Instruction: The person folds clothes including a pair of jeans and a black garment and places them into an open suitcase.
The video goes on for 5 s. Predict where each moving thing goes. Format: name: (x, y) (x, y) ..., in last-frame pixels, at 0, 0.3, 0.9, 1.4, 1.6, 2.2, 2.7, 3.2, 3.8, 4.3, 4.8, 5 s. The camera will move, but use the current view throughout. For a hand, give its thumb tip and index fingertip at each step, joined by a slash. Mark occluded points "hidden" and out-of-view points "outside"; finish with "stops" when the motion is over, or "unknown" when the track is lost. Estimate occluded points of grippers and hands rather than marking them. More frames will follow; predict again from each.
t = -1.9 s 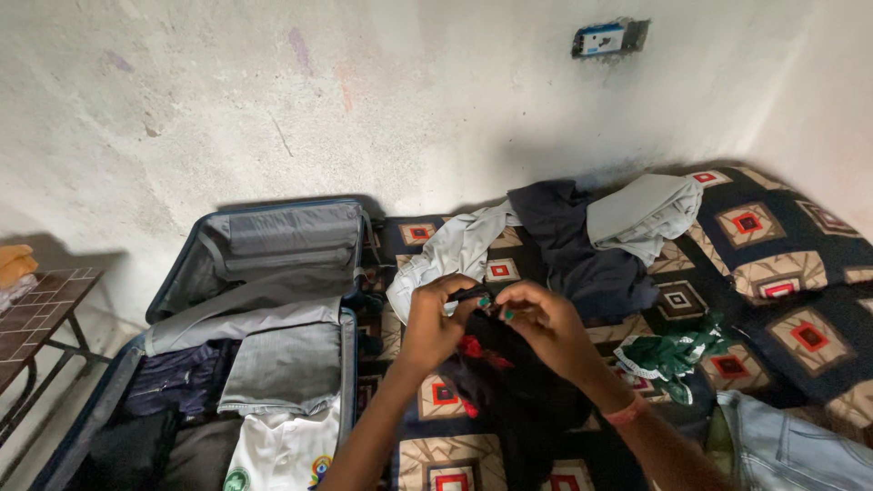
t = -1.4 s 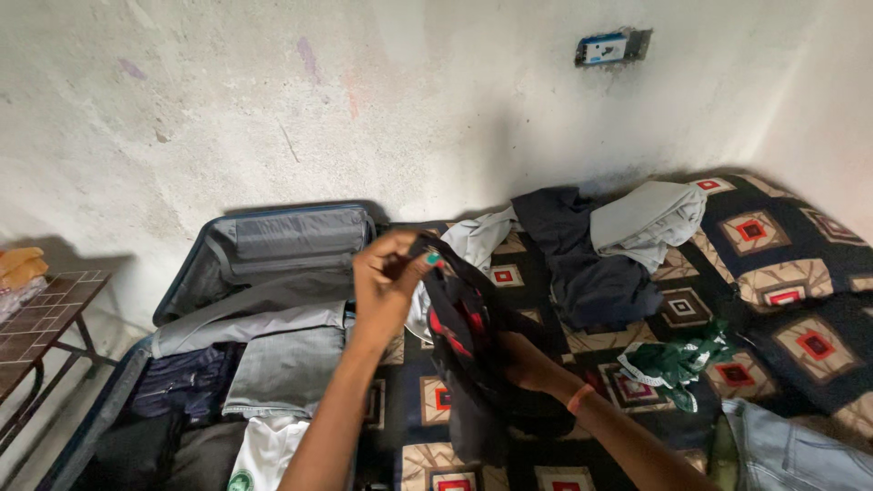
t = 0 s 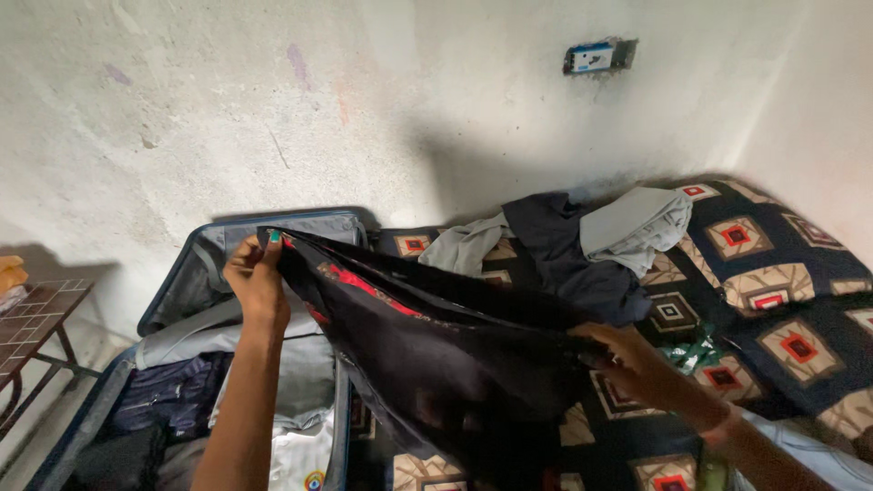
black garment with red floral print: (443, 368) (462, 372) (486, 338) (509, 295) (516, 261) (556, 196) (572, 234) (565, 288) (546, 272) (543, 276) (559, 256) (556, 243)
left hand: (278, 238)/(277, 240) (292, 236)/(293, 237) (305, 226)/(306, 228) (309, 189)/(308, 188) (318, 143)/(320, 142) (350, 87)/(354, 84) (353, 99)/(365, 93) (516, 138)/(506, 135) (528, 141)/(516, 127) (499, 139)/(499, 118) (493, 146)/(511, 127) (489, 138)/(511, 112)
right hand: (584, 361)/(574, 338) (605, 393)/(596, 370) (674, 277)/(679, 261) (721, 210)/(716, 171) (775, 163)/(766, 132) outside outside (602, 161)/(607, 145) (605, 191)/(618, 134) (612, 231)/(626, 212) (658, 181)/(658, 160) (675, 166)/(673, 147)

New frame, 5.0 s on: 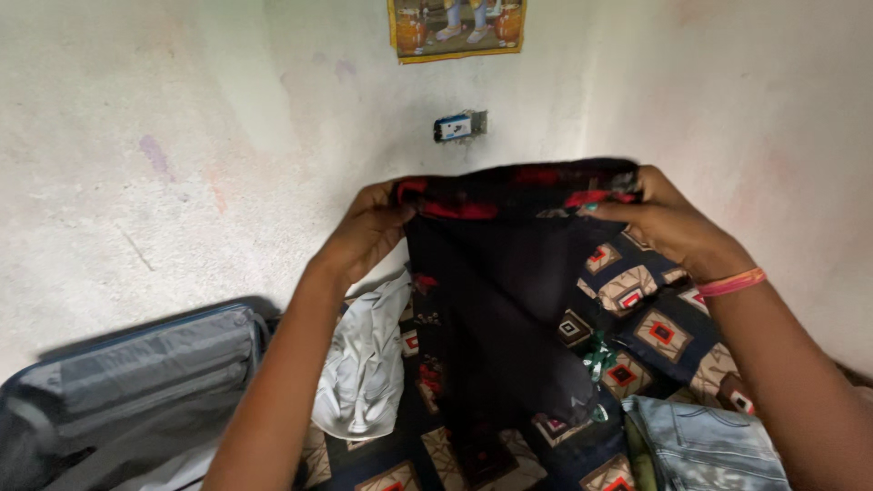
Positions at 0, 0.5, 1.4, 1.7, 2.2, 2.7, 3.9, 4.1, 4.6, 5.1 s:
black garment with red floral print: (505, 300) (517, 296) (511, 306) (496, 304) (501, 311) (519, 318) (519, 354) (516, 361) (523, 365) (513, 371)
left hand: (419, 213)/(434, 186) (424, 193)/(448, 163) (435, 186)/(442, 134) (429, 187)/(444, 130) (425, 181)/(436, 132) (435, 212)/(449, 165) (493, 243)/(507, 195) (497, 243)/(512, 205) (496, 277)/(504, 215) (497, 274)/(503, 215)
right hand: (584, 215)/(575, 198) (607, 203)/(592, 184) (584, 226)/(578, 201) (578, 251)/(581, 187) (554, 286)/(555, 268) (609, 246)/(592, 219) (531, 247)/(540, 207) (510, 273)/(521, 242) (540, 253)/(526, 233) (529, 284)/(511, 271)

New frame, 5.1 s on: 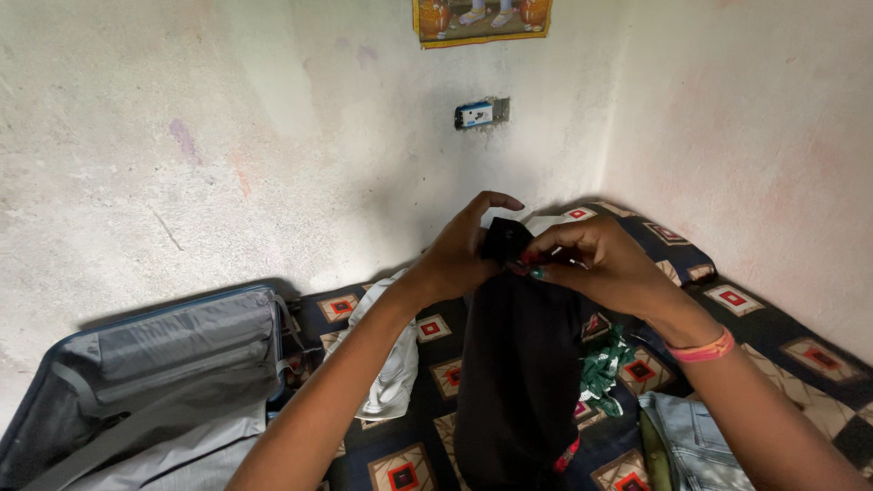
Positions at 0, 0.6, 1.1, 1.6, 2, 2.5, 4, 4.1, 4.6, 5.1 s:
black garment with red floral print: (521, 361) (531, 360) (506, 345) (521, 352) (516, 349) (506, 363) (500, 366) (504, 372) stops
left hand: (508, 264)/(517, 205) (518, 261)/(522, 207) (481, 230)/(483, 179) (484, 243)/(487, 187) (476, 236)/(481, 180) (450, 254)/(462, 207) (433, 285)/(468, 237) (434, 288)/(471, 240) (427, 295)/(463, 262) (443, 285)/(477, 265)
right hand: (541, 275)/(523, 262) (534, 252)/(525, 233) (545, 299)/(578, 269) (559, 286)/(582, 254) (583, 278)/(585, 262) (587, 328)/(584, 324) (607, 317)/(595, 309) (608, 346)/(596, 343) (615, 308)/(608, 293) (568, 339)/(556, 316)

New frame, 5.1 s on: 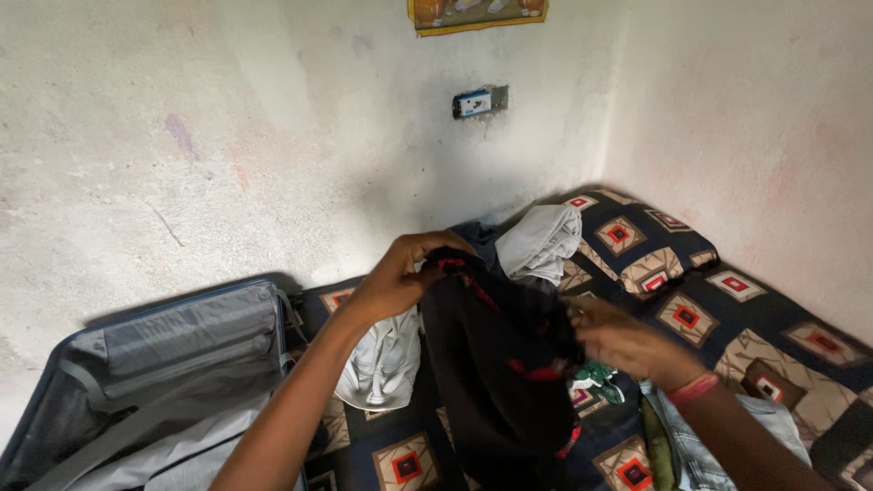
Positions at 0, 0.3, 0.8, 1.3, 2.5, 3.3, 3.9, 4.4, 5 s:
black garment with red floral print: (499, 368) (505, 382) (517, 377) (511, 377) (502, 376) (499, 376) (514, 373) (519, 360) (543, 355)
left hand: (443, 280)/(476, 260) (451, 296)/(480, 285) (445, 295)/(481, 284) (438, 287)/(467, 268) (454, 279)/(480, 233) (436, 283)/(464, 243) (438, 282)/(457, 239) (431, 279)/(446, 266) (456, 273)/(474, 256)
right hand: (571, 333)/(559, 310) (567, 324)/(563, 308) (584, 316)/(570, 291) (596, 329)/(577, 294) (557, 325)/(543, 313) (541, 369)/(548, 364) (577, 387)/(579, 356) (589, 322)/(587, 294) (649, 336)/(608, 281)

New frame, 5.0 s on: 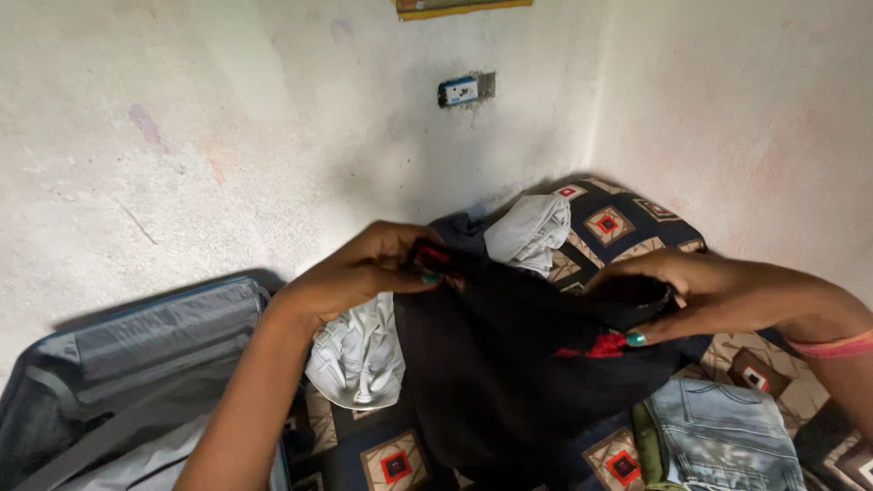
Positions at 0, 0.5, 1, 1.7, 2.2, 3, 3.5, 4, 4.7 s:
black garment with red floral print: (525, 368) (525, 339) (558, 154) (502, 368) (478, 447) (478, 417) (484, 404) (482, 398) (478, 391)
left hand: (431, 284)/(451, 265) (460, 242)/(460, 236) (468, 68)/(469, 58) (420, 471)/(423, 454) outside (465, 466)/(464, 453) (463, 432)/(460, 416) (459, 433)/(442, 417) (454, 442)/(446, 438)
right hand: (635, 345)/(592, 286) (568, 237)/(563, 224) (643, 36)/(643, 6) (530, 487)/(519, 459) outside (517, 372)/(510, 366) (512, 340)/(505, 326) (519, 337)/(509, 323) (498, 302)/(492, 293)

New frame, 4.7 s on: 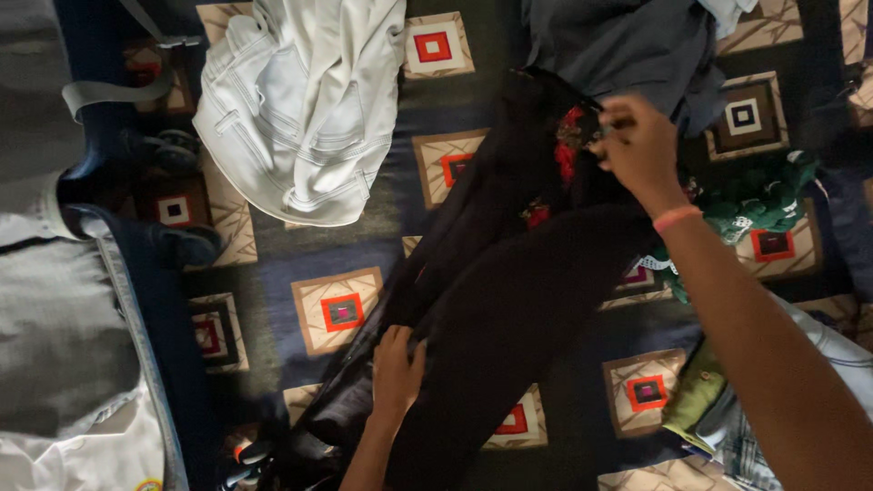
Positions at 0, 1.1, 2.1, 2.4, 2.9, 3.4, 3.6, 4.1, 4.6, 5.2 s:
black garment with red floral print: (484, 293) (487, 296) (475, 292) (473, 285) (467, 297) (462, 323) (460, 329) (446, 344) (448, 342) (462, 318)
left hand: (422, 341)/(412, 330) (414, 352)/(408, 348) (381, 335)/(366, 328) (367, 383)/(349, 372) (345, 407)/(331, 395) (315, 443)/(306, 434) (302, 466)/(300, 437) outside outside outside/(291, 487)
right hand: (601, 136)/(599, 108) (643, 170)/(639, 156) (540, 206)/(525, 180) (485, 339)/(472, 309) (426, 425)/(418, 382) outside/(362, 490) outside outside outside outside/(409, 489)

